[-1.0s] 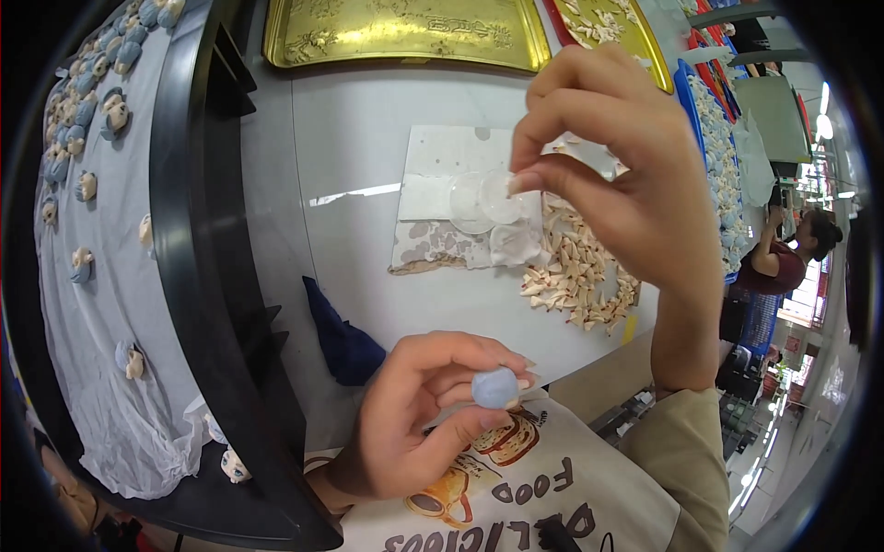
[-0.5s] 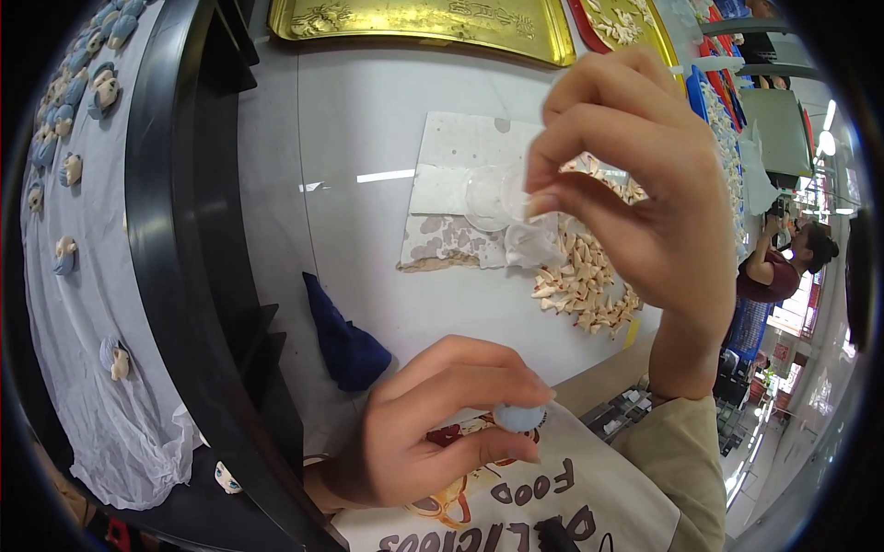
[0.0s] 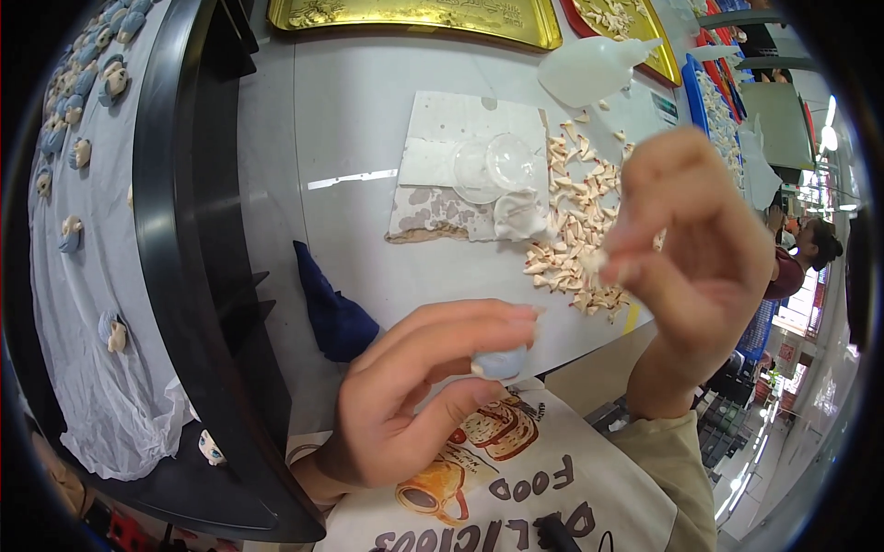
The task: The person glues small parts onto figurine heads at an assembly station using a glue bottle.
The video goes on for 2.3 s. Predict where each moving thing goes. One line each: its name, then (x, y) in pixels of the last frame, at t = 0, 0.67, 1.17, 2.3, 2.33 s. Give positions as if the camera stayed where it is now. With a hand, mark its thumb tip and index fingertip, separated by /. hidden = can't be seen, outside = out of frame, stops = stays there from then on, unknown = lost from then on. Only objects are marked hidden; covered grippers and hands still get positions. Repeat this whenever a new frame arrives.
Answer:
blue-haired figurine head: (499, 362) (493, 373) (486, 366) (475, 360) (472, 359)
small cream cone-shaped part: (594, 262) (508, 385) (498, 373) (485, 375) (481, 376)
left hand: (510, 400)/(504, 333) (495, 397)/(496, 343) (490, 381)/(497, 340) (489, 373)/(486, 330) (489, 372)/(485, 327)
right hand: (585, 281)/(625, 241) (519, 387)/(538, 372) (513, 361)/(532, 367) (640, 239)/(650, 229) (642, 238)/(651, 226)

